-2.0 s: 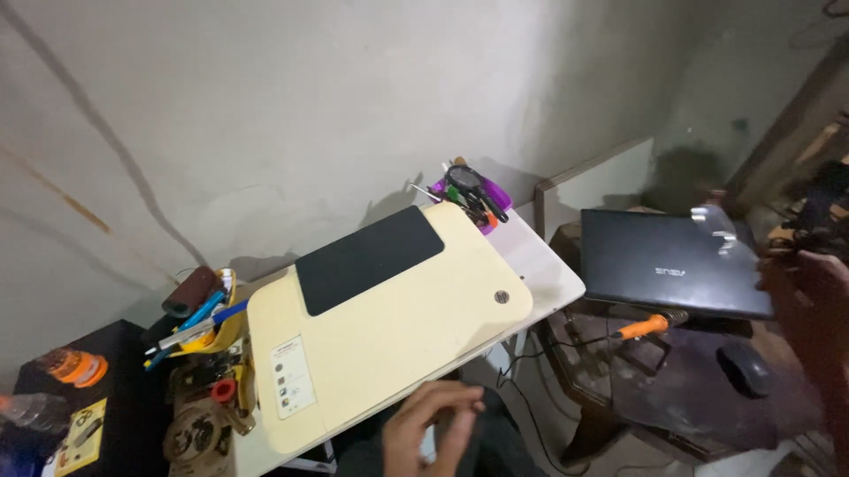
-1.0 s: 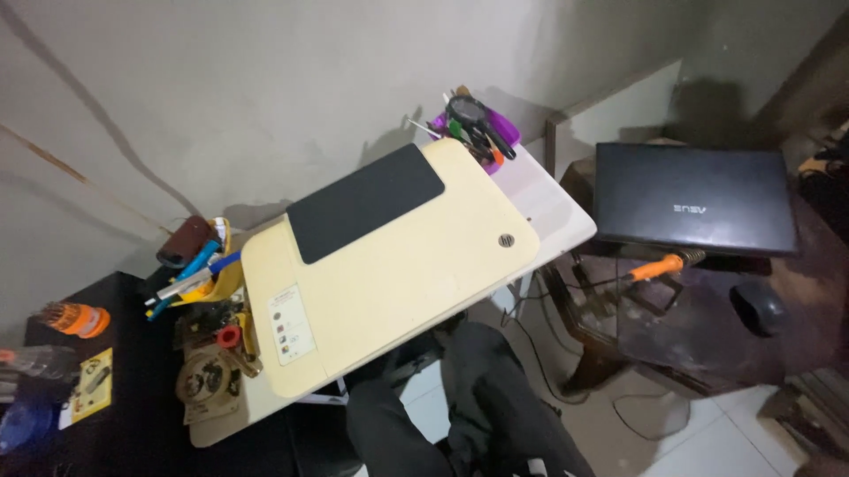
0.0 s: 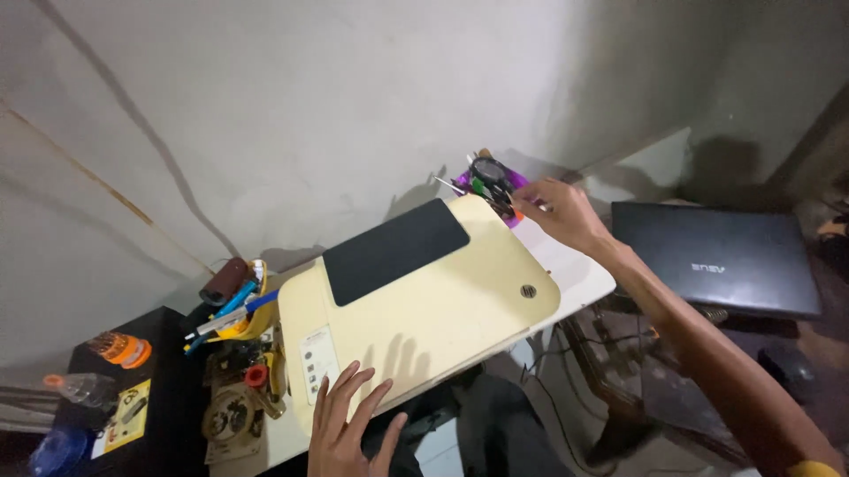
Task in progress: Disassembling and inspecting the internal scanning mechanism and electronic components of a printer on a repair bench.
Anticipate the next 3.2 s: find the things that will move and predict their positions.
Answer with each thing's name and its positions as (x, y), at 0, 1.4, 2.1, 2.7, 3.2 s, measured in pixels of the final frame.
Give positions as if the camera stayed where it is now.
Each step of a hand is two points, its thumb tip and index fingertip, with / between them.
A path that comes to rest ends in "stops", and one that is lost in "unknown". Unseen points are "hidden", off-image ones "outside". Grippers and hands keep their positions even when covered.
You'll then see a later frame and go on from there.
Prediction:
black magnifying glass: (495, 178) (669, 252) stops
cream printer scanner lid: (431, 307) (431, 307) (431, 307) (442, 295) (395, 186)
left hand: (402, 415)/(394, 381) (414, 401)/(395, 362) (433, 383)/(419, 345) (434, 374)/(432, 358) (327, 172)/(325, 176)
right hand: (519, 200)/(515, 199) (675, 269)/(689, 266) (631, 268)/(632, 248) (564, 320)/(563, 276) (556, 323)/(550, 293)

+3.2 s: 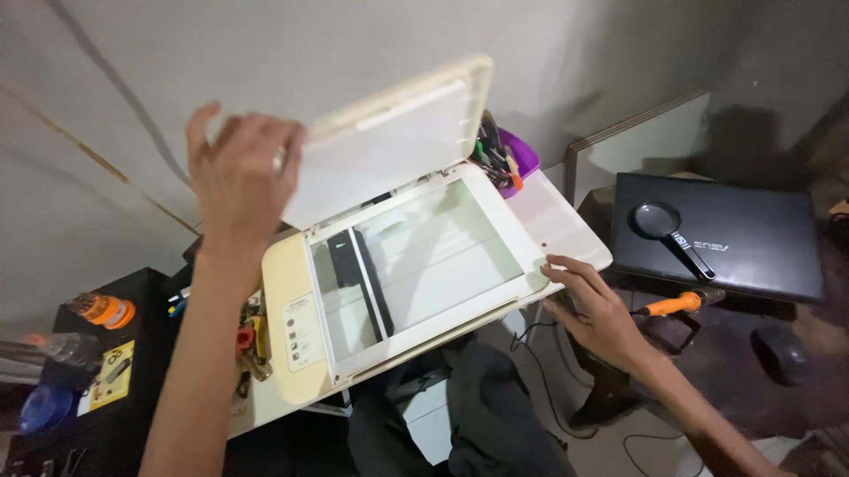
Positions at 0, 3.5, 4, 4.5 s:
cream printer scanner lid: (382, 148) (338, 118) stops
hex key set in green holder: hidden (509, 131) (561, 151) (568, 391)
right hand: (545, 301)/(541, 271) (518, 115)/(521, 123) (579, 139)/(575, 153) (585, 382)/(585, 396)

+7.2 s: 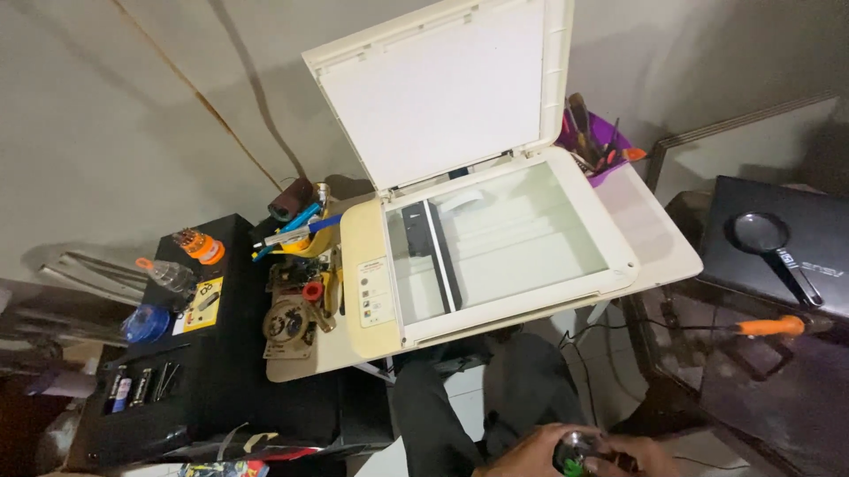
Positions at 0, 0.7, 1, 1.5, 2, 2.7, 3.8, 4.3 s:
hex key set in green holder: (573, 461) (597, 440) (591, 432) (597, 437) (586, 432) (666, 248) (638, 222) (630, 225)
single metal hex key: hidden hidden hidden hidden (709, 415) (719, 460) (717, 335) (686, 280)
left hand: (588, 472)/(604, 430) (639, 442)/(637, 407) (633, 457)/(616, 413) (627, 459)/(613, 432) (618, 453)/(613, 426) (681, 226)/(657, 227) (644, 201)/(610, 199) (661, 250)/(624, 223)
right hand: (587, 455)/(586, 455) (614, 421)/(631, 442) (610, 437)/(633, 459) (616, 436)/(639, 458) (805, 444)/(722, 407) (733, 444)/(706, 456) (714, 356)/(718, 320) (691, 289)/(695, 271)

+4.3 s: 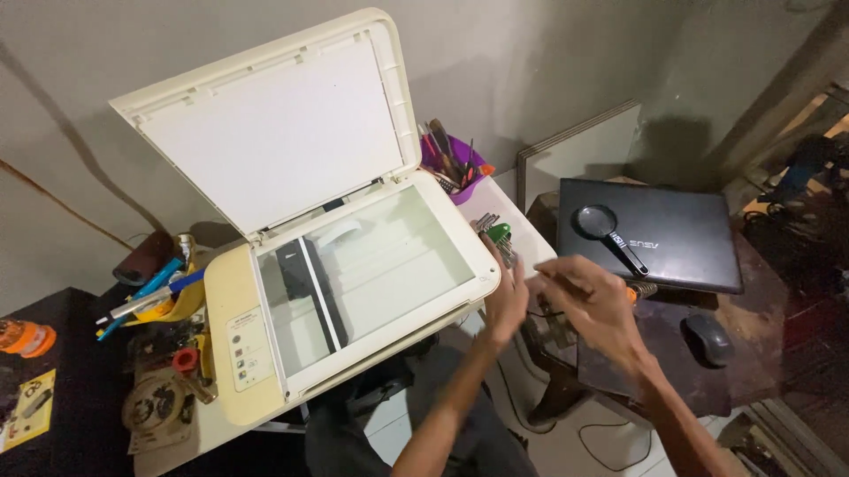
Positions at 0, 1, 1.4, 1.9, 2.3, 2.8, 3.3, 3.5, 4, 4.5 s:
single metal hex key: (533, 277) (480, 254) (481, 256) (488, 256) (495, 261) (496, 258) (501, 257) (501, 256) (501, 258) (488, 252)
left hand: (515, 252)/(485, 232) (491, 262)/(491, 255) (488, 265)/(491, 259) (496, 262)/(503, 254) (499, 263)/(504, 261) (505, 264)/(502, 263) (505, 258)/(502, 261) (507, 259)/(499, 266) (498, 247)/(494, 260) (483, 261)/(492, 260)
right hand: (538, 284)/(538, 268) (491, 254)/(486, 244) (490, 254)/(488, 241) (494, 255)/(500, 245) (497, 260)/(502, 256) (498, 258)/(501, 259) (506, 254)/(503, 256) (504, 251)/(502, 253) (499, 267)/(503, 248) (490, 243)/(497, 237)

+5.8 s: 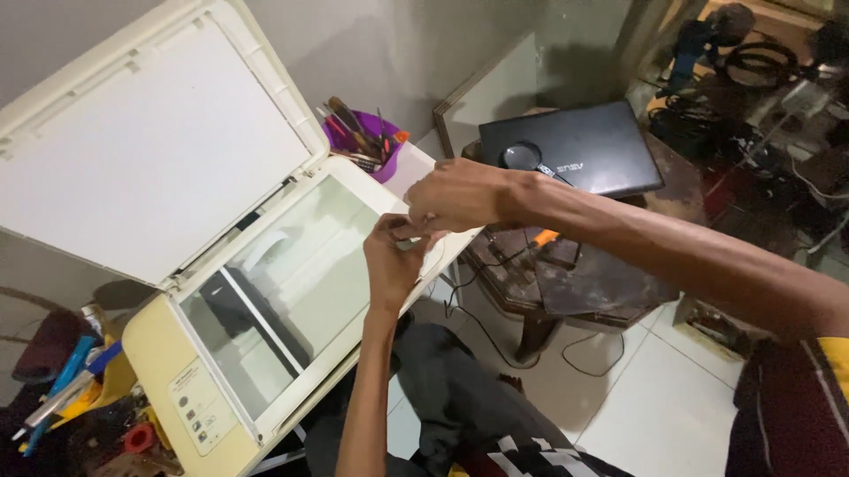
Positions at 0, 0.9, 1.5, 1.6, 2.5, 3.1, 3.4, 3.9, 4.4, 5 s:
right hand: (428, 226)/(431, 228) (413, 231)/(451, 237) (437, 229)/(446, 223) (429, 222)/(452, 222) (433, 226)/(442, 219) (419, 231)/(452, 226) (423, 232)/(455, 232) (442, 221)/(448, 219) (426, 222)/(440, 209) (419, 239)/(432, 225)

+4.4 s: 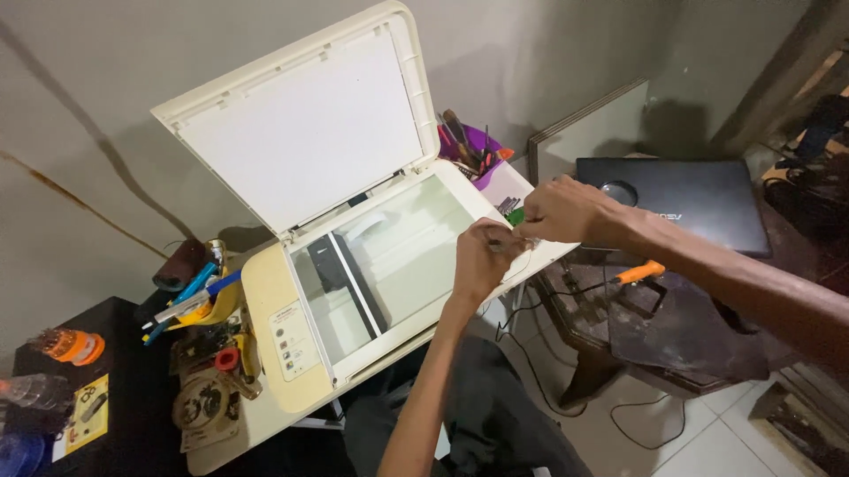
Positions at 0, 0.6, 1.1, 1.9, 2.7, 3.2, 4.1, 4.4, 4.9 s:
single metal hex key: (519, 237) (510, 241) (515, 239) (504, 238) (533, 198) (650, 211) (727, 394) (672, 464) (618, 454)
left hand: (525, 245)/(522, 241) (517, 248)/(520, 240) (525, 247)/(522, 241) (510, 246)/(517, 235) (524, 249)/(520, 242) (521, 225)/(519, 236) (651, 323)/(655, 318) (644, 310)/(649, 301) (623, 358)/(627, 349)
right hand: (517, 233)/(532, 225) (513, 244)/(524, 236) (531, 227)/(517, 233) (530, 237)/(508, 239) (546, 201)/(535, 195) (649, 205)/(649, 215) (740, 396)/(724, 396) (677, 466)/(667, 466) (632, 455)/(611, 456)

